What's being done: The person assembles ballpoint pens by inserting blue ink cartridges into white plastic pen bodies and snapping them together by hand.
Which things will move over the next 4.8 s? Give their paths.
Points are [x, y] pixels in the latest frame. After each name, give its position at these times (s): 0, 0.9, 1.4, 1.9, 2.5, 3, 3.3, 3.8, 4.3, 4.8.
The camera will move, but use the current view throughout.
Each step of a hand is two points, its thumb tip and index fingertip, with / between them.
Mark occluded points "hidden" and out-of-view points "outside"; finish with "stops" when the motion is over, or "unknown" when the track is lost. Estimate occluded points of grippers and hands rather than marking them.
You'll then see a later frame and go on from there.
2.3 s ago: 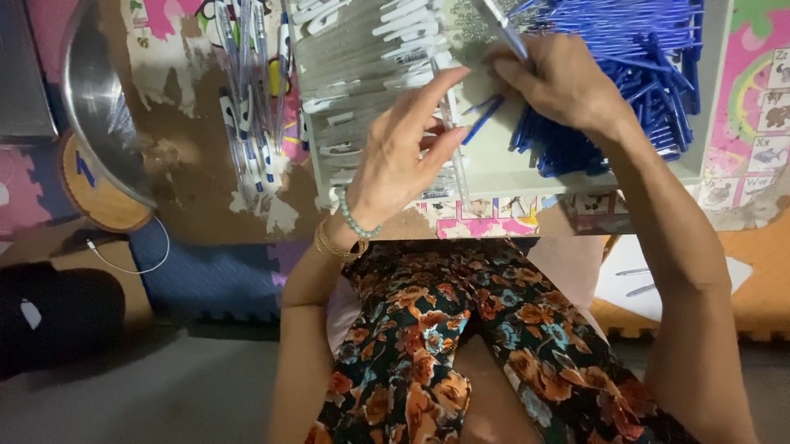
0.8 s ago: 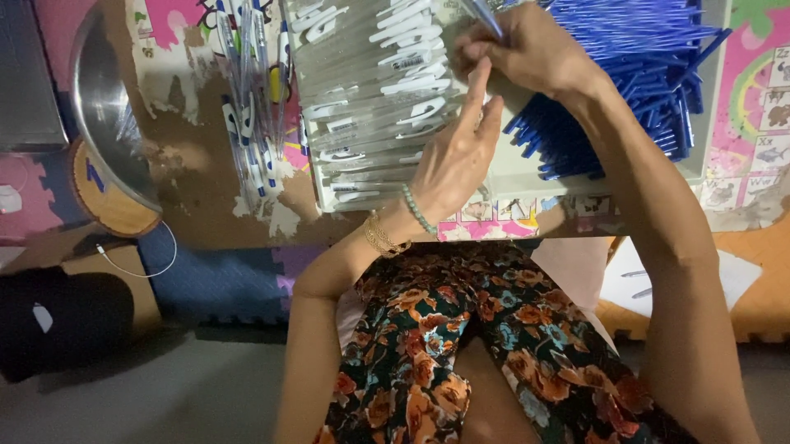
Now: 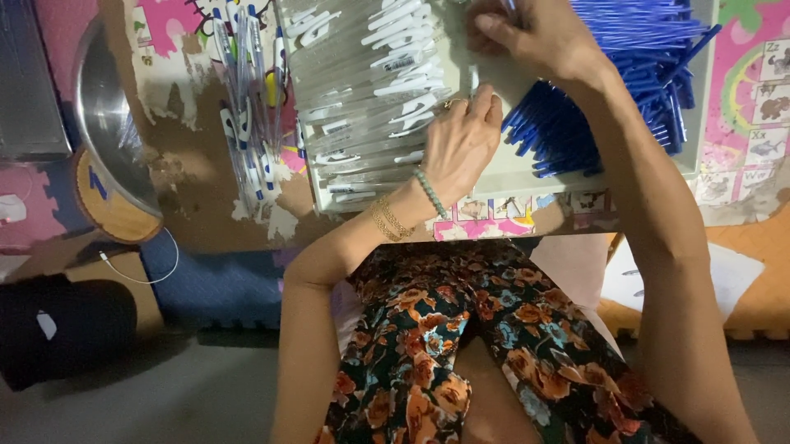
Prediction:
blue and white pen used as a tool: [510, 7] [526, 90] [525, 87] [558, 50] [598, 19] [659, 49] [623, 90] [616, 95] stops
empty clear pen barrel with white clip: [474, 89] [455, 120] stops
clear pen with white clip: hidden hidden [243, 76] [236, 86] [441, 132] [463, 124] [461, 112] stops
blue pen plunger: hidden hidden hidden hidden hidden [501, 39] [482, 26] [482, 31] [481, 29] [479, 25]
left hand: [482, 114]/[483, 100] [457, 171]/[465, 152] [241, 97]/[234, 91] [230, 90]/[236, 84] [423, 129]/[429, 113] [463, 147]/[478, 133] [463, 134]/[480, 97] [464, 135]/[481, 93] [467, 131]/[485, 88] [470, 131]/[485, 83]
right hand: [482, 21]/[475, 31] [517, 108]/[536, 123] [514, 112]/[521, 111] [522, 94]/[501, 111] [527, 75]/[505, 89] [650, 43]/[575, 61] [506, 109]/[526, 92] [498, 95]/[520, 88] [501, 92]/[526, 90] [504, 90]/[530, 90]

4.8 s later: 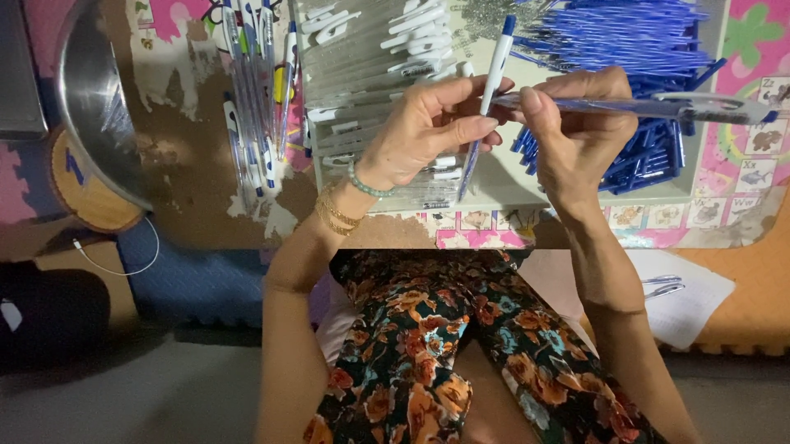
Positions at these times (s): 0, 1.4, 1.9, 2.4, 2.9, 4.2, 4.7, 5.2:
blue and white pen used as a tool: [636, 107] [760, 51] [786, 59] [699, 63] hidden hidden [508, 79] [517, 72]
clear pen with white clip: [484, 110] [480, 222] [482, 232] [477, 224] [454, 65] [503, 91] [483, 88] [453, 84]
blue pen plunger: [509, 26] [645, 100] [680, 104] hidden hidden hidden hidden hidden
blue ink cartridge: hidden [562, 149] [560, 153] [553, 132] hidden hidden hidden hidden
left hand: [490, 130]/[507, 84] [484, 232]/[517, 167] [486, 240]/[520, 181] [483, 229]/[515, 168] [455, 77]/[468, 42] [482, 100]/[517, 74] [437, 74]/[444, 35] [229, 85]/[214, 64]
right hand: [530, 91]/[554, 93] [702, 69]/[665, 74] [743, 66]/[715, 71] [623, 105]/[622, 67] [698, 0]/[699, 26] unknown

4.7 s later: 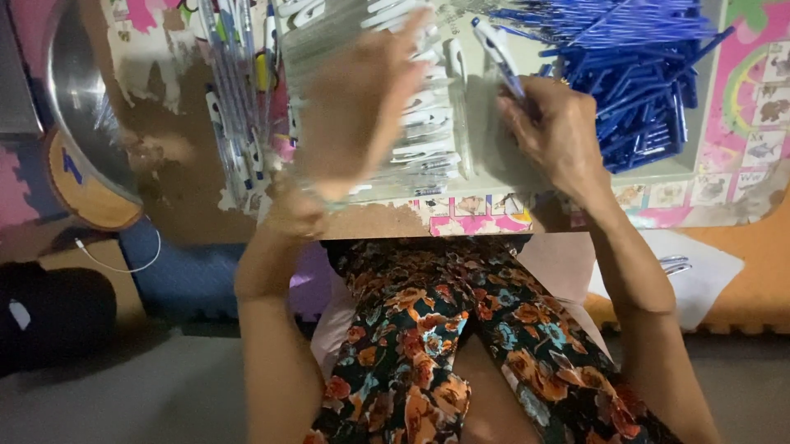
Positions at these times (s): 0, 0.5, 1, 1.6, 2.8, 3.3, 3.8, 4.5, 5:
blue and white pen used as a tool: [504, 64] [512, 56] [550, 45] [611, 23] [637, 81] [602, 125] [604, 144] [679, 194] [646, 48]
clear pen with white clip: [478, 77] [453, 76] stops
clear pen with white clip: hidden hidden [225, 94] [228, 107] [447, 117] [452, 122] [456, 128] [462, 136] [468, 197]
blue pen plunger: hidden hidden hidden hidden [477, 38] [482, 47] [478, 52] [505, 69] [530, 129]
left hand: [427, 63]/[432, 21] [215, 82]/[199, 61] [213, 46]/[219, 75] [189, 23]/[194, 48] [447, 145]/[467, 118] [463, 147]/[476, 107] [466, 150]/[476, 110] [462, 157]/[479, 131] [473, 212]/[505, 141]
right hand: [511, 96]/[511, 102] [503, 100]/[503, 87] [518, 92]/[511, 92] [569, 80]/[536, 100] [620, 82]/[567, 91] [489, 113]/[516, 107] [478, 113]/[498, 115] [605, 149]/[558, 132] [566, 80]/[555, 108]

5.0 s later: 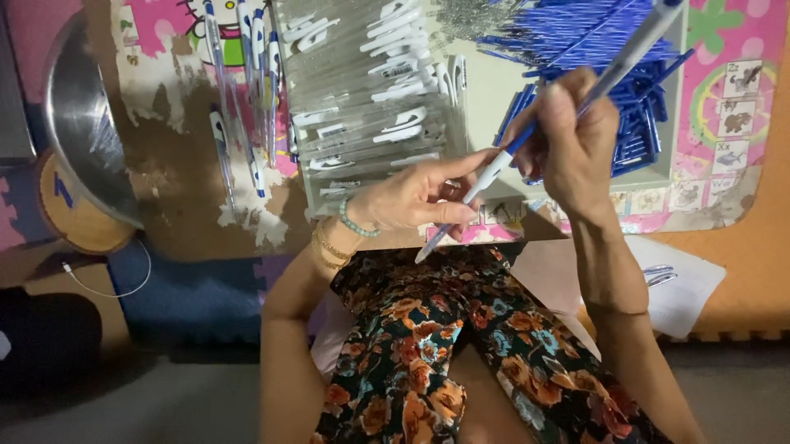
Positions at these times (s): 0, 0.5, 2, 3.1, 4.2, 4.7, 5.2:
blue and white pen used as a tool: [620, 65] [609, 82] [700, 20] [628, 37] [484, 62] [545, 48] [557, 73]
clear pen with white clip: [465, 203] [452, 199] [445, 49] [533, 55] [476, 118] stops
clear pen with white clip: hidden hidden hidden hidden hidden [236, 100] [455, 127]
left hand: [470, 219]/[498, 152] [466, 200]/[496, 126] [465, 65]/[474, 30] [541, 76]/[539, 71] [247, 107]/[232, 93] [230, 94]/[226, 110] [419, 172]/[431, 140]
right hand: [551, 94]/[542, 120] [586, 98]/[574, 108] [640, 25]/[627, 41] [574, 58]/[554, 43] [471, 97]/[491, 112] [507, 76]/[503, 101] [502, 109]/[486, 52]

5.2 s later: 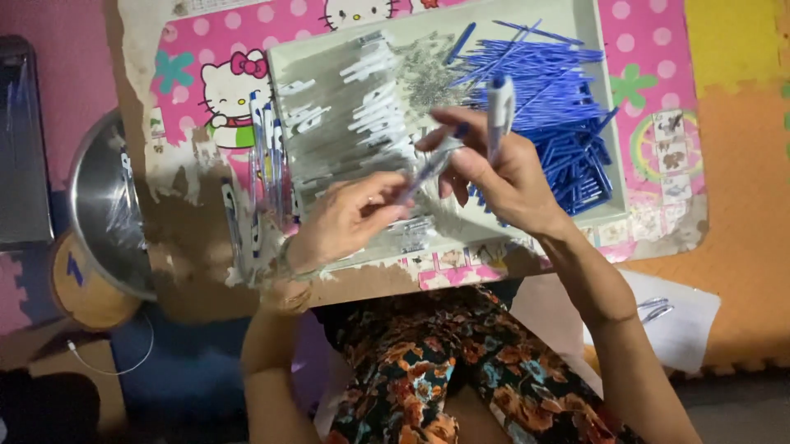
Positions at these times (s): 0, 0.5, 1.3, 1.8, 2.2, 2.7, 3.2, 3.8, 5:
blue and white pen used as a tool: [497, 121] [620, 115] [586, 151] [582, 156] [577, 151] [581, 137] [563, 142] [568, 139] [560, 121]
clear pen with white clip: [426, 170] [427, 146] [440, 144] [443, 146] [443, 145] [447, 134] [444, 133] [444, 134] [435, 155]
blue pen plunger: [460, 131] [430, 74] [447, 76] [446, 77] [443, 80] [446, 71] [451, 58] [454, 64] hidden
left hand: [402, 211]/[409, 183] [432, 165]/[439, 135] [444, 168]/[456, 131] [449, 167]/[460, 127] [456, 167]/[460, 126] [460, 162]/[465, 124] [451, 148]/[465, 116] [448, 153]/[461, 104] [431, 172]/[450, 159]
right hand: [459, 151]/[441, 110] [620, 126]/[523, 123] [476, 134]/[502, 132] [477, 136]/[502, 134] [468, 134]/[495, 133] [467, 129]/[491, 130] [458, 126]/[478, 125] [477, 121]/[502, 120] [483, 107]/[477, 115]

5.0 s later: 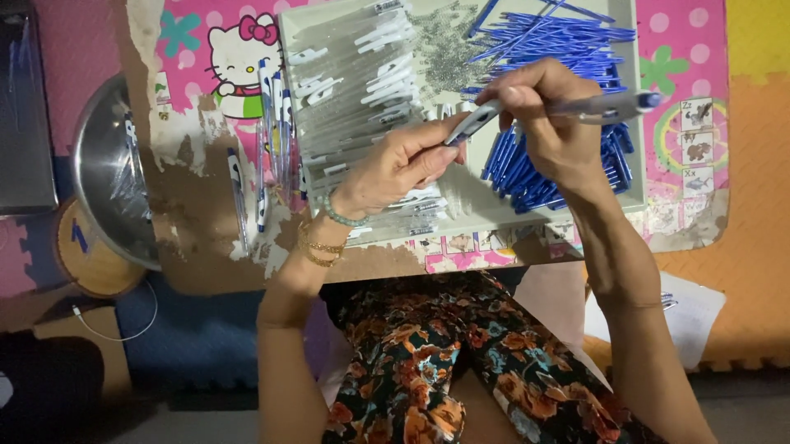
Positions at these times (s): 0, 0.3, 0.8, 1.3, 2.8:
blue and white pen used as a tool: [590, 107] [580, 117] [527, 192] [704, 71] [627, 54]
clear pen with white clip: [454, 138] [449, 143] [445, 157] [417, 152] [453, 188]
blue ink cartridge: hidden hidden hidden [497, 118] [529, 117]
left hand: [449, 155]/[468, 143] [442, 160]/[458, 169] [441, 172]/[464, 149] [421, 164]/[439, 134] [474, 179]/[493, 136]
right hand: [509, 89]/[501, 97] [506, 96]/[490, 101] [502, 139]/[515, 137] [644, 54]/[633, 69] [569, 74]/[561, 96]

